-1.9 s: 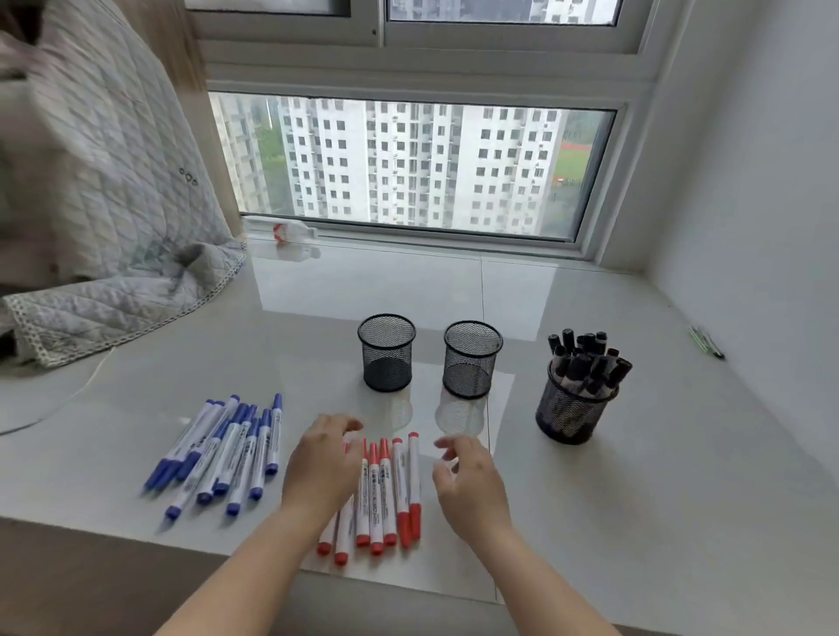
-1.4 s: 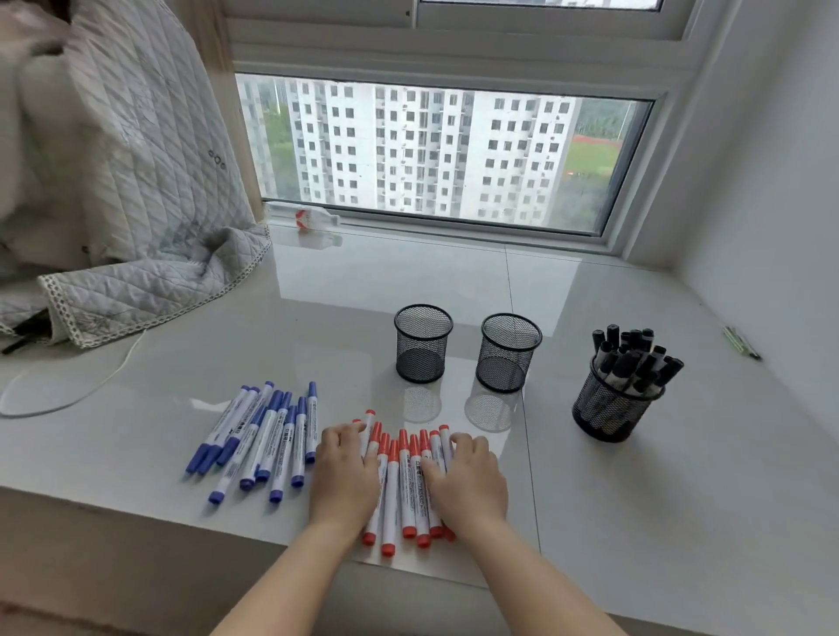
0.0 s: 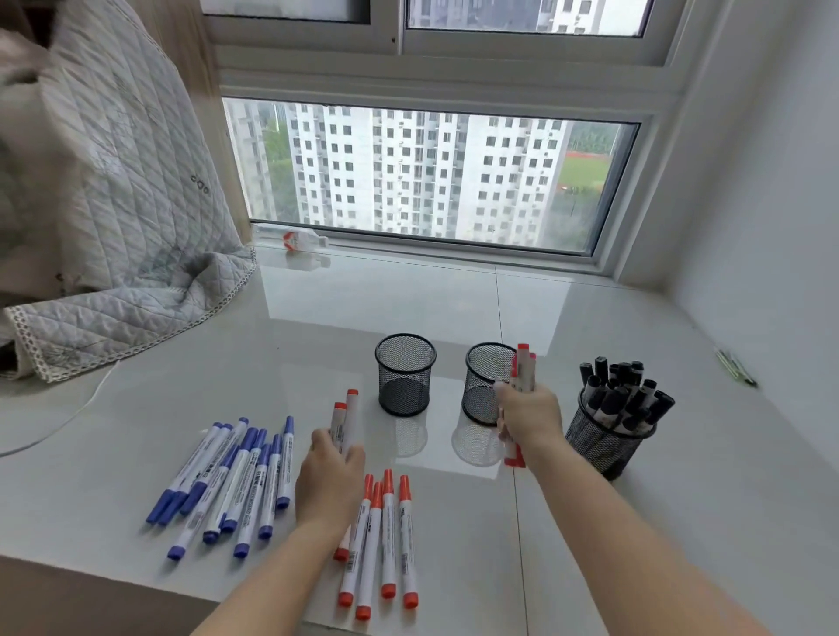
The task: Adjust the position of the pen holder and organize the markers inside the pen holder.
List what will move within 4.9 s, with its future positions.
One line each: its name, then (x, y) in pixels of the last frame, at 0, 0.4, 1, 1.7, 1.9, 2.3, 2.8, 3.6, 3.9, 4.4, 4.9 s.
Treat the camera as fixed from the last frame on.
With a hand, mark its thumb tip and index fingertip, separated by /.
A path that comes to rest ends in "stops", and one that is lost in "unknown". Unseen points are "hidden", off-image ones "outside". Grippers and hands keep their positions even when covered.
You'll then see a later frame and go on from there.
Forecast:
black mesh pen holder: (488, 383) (488, 383) (490, 418) (519, 465) (520, 465) (519, 467) (525, 480) stops
bunch of red markers: (520, 400) (535, 329) (528, 383) (529, 433) (529, 438) (529, 442) (534, 449) stops
bunch of red markers: (341, 439) (383, 381) (455, 343) (485, 399) (490, 405) (496, 430) (500, 437) stops
bunch of red markers: (359, 544) (359, 544) (359, 544) (359, 544) (359, 544) (359, 544) (359, 544) (353, 515) (355, 507) (372, 497) (371, 450)
bunch of red markers: (399, 539) (399, 539) (399, 539) (399, 539) (399, 539) (399, 539) (399, 539) (394, 530) (413, 510) (528, 462) (582, 417)
left hand: (352, 439)/(342, 444) (394, 383)/(389, 392) (474, 327)/(471, 351) (500, 378)/(509, 398) (506, 390)/(511, 410) (509, 396)/(499, 380) (456, 419)/(446, 394) (372, 519)/(336, 480) (367, 514)/(338, 486) (371, 497)/(353, 494) (389, 451)/(377, 462)
right hand: (495, 387)/(502, 394) (523, 304)/(521, 311) (508, 369)/(514, 378) (540, 391)/(537, 406) (544, 394)/(539, 408) (547, 402)/(536, 411) (544, 429)/(554, 414) (383, 502)/(410, 480) (413, 509)/(427, 487) (486, 412)/(500, 449) (572, 377)/(558, 418)

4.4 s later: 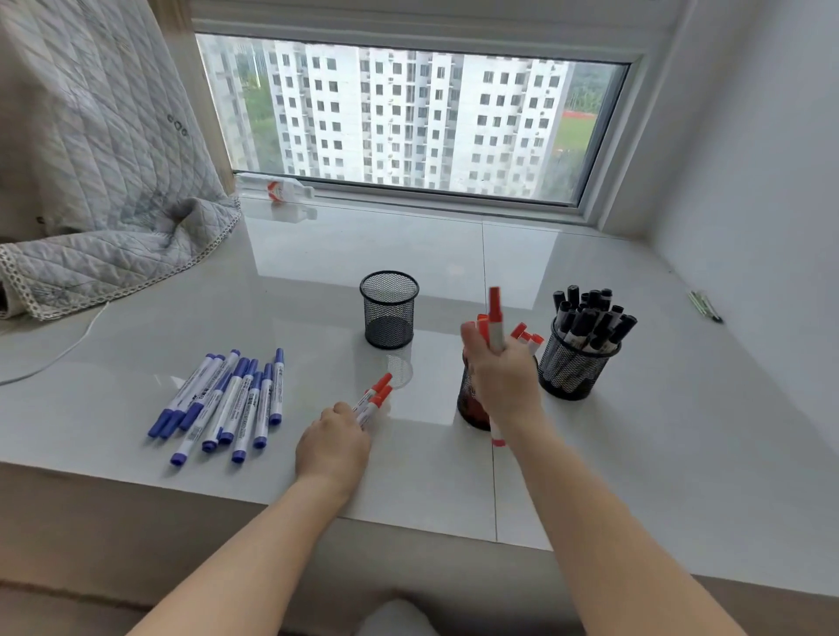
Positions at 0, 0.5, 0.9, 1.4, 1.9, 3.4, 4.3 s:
bunch of red markers: (359, 416) (357, 370) (457, 305) (485, 324) (480, 356) hidden hidden
bunch of red markers: (497, 365) (550, 329) (529, 350) (539, 345) (533, 349) hidden hidden
left hand: (358, 414)/(341, 413) (373, 371)/(362, 381) (484, 296)/(474, 321) (506, 315)/(500, 332) (496, 358)/(491, 344) (387, 379)/(377, 351) (213, 372)/(194, 358)
right hand: (461, 327)/(473, 357) (543, 298)/(528, 334) (514, 329)/(510, 323) (510, 329)/(512, 326) (508, 330)/(510, 328) (434, 340)/(428, 319) (363, 319)/(418, 303)

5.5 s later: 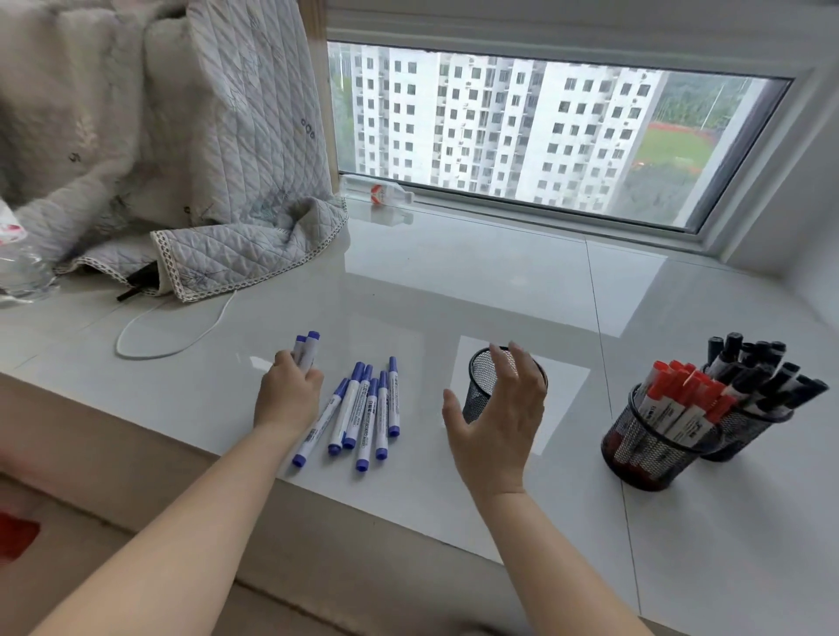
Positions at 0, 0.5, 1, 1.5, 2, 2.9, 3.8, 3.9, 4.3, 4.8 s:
black mesh pen holder: (496, 387) (517, 419) stops
bunch of blue markers: (295, 374) (271, 391) (268, 393) (374, 319) (484, 326) (503, 385) (522, 405) stops
bunch of blue markers: (388, 407) (388, 403) (408, 384) (487, 314) (563, 361) (550, 406) stops
bunch of blue markers: (333, 416) (333, 416) (333, 416) (333, 416) (333, 416) (333, 416) (342, 404) (339, 407) (338, 397) (334, 406)
bunch of blue markers: (363, 418) (363, 418) (363, 418) (363, 418) (363, 418) (363, 418) (363, 418) (363, 418) (362, 418) (390, 410)
left hand: (308, 364)/(296, 366) (285, 356)/(284, 373) (289, 362)/(276, 375) (396, 302)/(398, 300) (508, 301)/(507, 318) (522, 368)/(499, 341) (336, 403)/(322, 387) (343, 396)/(323, 386) (347, 381)/(321, 376) (342, 411)/(319, 402)
right hand: (451, 387)/(491, 344) (379, 390)/(396, 376) (406, 387)/(410, 381) (458, 297)/(475, 323) (552, 332)/(524, 354) (553, 361)/(551, 371) (387, 414)/(390, 404) (380, 409)/(388, 400) (360, 387)/(380, 387) (389, 407)/(398, 409)

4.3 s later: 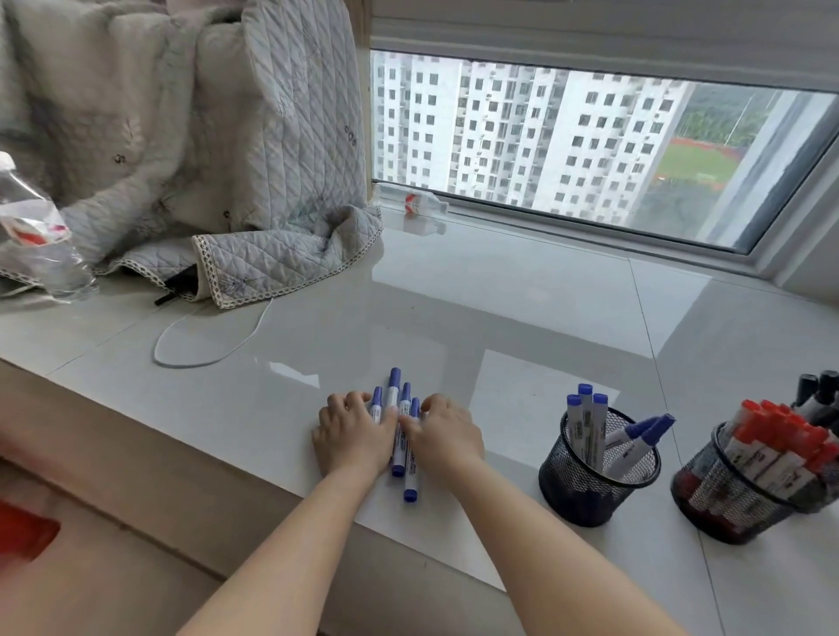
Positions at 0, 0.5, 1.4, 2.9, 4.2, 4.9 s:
bunch of blue markers: (381, 418) (378, 427) (590, 343) (621, 469) hidden hidden
bunch of blue markers: (408, 442) (438, 436) (711, 419) (691, 475) hidden hidden
blue-capped white marker: hidden hidden hidden hidden (632, 444) (594, 367)
blue-capped white marker: hidden hidden hidden hidden (674, 444) outside
left hand: (392, 401)/(362, 394) (385, 433)/(360, 421) (621, 333)/(596, 364) (633, 463)/(612, 419) (642, 407)/(623, 397) (556, 390)/(568, 390)
right hand: (405, 408)/(424, 408) (436, 432)/(444, 433) (701, 359)/(646, 388) (665, 456)/(686, 422) (697, 406)/(689, 399) (808, 407)/(817, 404)

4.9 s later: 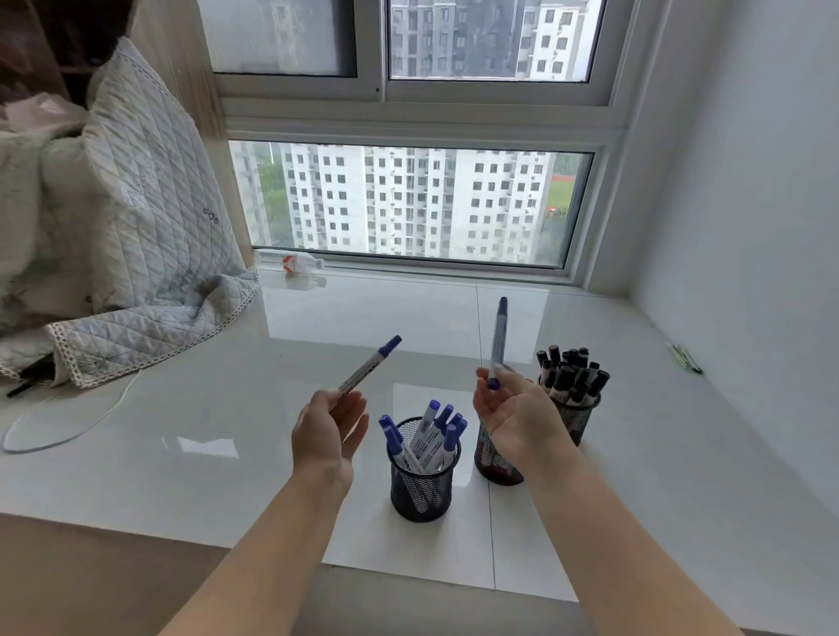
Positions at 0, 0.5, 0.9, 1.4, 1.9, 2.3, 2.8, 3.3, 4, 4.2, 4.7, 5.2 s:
blue-capped white marker: (363, 371) (349, 372) (362, 395) (382, 425) (387, 437) (396, 447) hidden hidden hidden hidden hidden hidden
blue-capped white marker: (498, 344) (471, 379) (466, 410) (457, 435) (451, 440) (450, 445) hidden hidden hidden hidden hidden hidden
blue-capped white marker: (422, 434) (422, 434) (422, 434) (422, 434) (422, 434) (422, 434) (422, 434) (413, 428) (478, 331) (493, 366) (443, 407) (444, 423)
left hand: (338, 393)/(345, 391) (366, 392)/(372, 381) (385, 407)/(394, 412) (401, 428)/(394, 422) (404, 439)/(377, 403) (401, 439)/(385, 408) (435, 471)/(410, 440) (453, 468)/(416, 426) (448, 471)/(416, 429) stops
right hand: (489, 370)/(489, 366) (442, 389)/(436, 400) (450, 420)/(467, 378) (446, 427)/(449, 413) (444, 431)/(453, 400) (450, 427)/(452, 408) (438, 397)/(438, 382) (411, 405)/(404, 399) (478, 341)/(474, 345) (455, 370)/(474, 353) (436, 414)/(441, 381) (446, 397)/(443, 397)

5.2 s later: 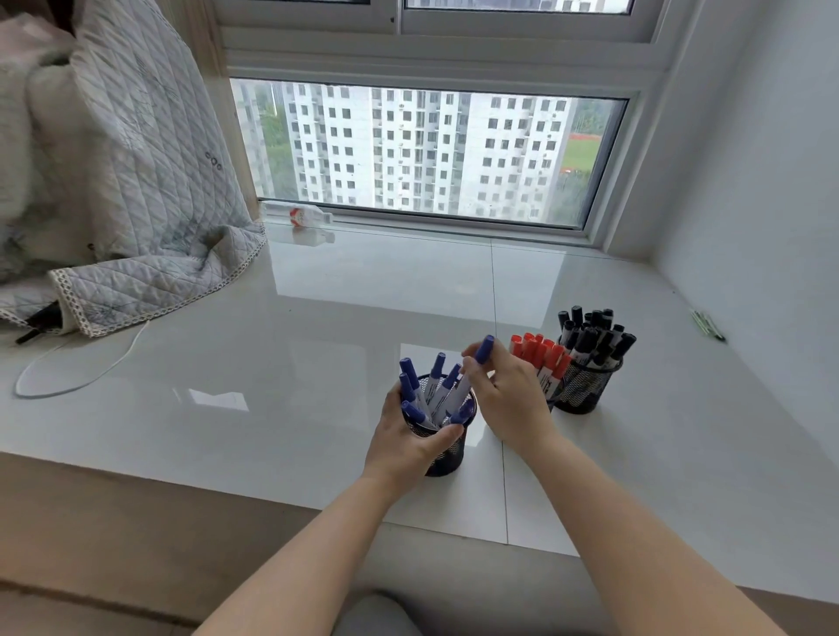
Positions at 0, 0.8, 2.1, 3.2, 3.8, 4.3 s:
black mesh pen holder: (537, 399) (524, 401) (504, 437) (506, 454) stops
black mesh pen holder: (439, 431) (438, 422) (398, 378) (443, 379) stops
blue-capped white marker: (465, 380) (443, 410) hidden hidden hidden hidden
red-capped white marker: hidden hidden (479, 405) (481, 417) (459, 336) (422, 336)
red-capped white marker: hidden hidden hidden (516, 417) (568, 340) (613, 334)
left hand: (463, 430)/(429, 381) (453, 421)/(416, 386) (375, 392)/(348, 385) (493, 387)/(485, 376) (441, 311)/(438, 320) (422, 353)/(433, 350)
right hand: (465, 354)/(462, 354) (498, 387)/(493, 378) (467, 451)/(513, 413) (515, 392)/(523, 406) (593, 310)/(589, 319) (585, 352)/(589, 339)

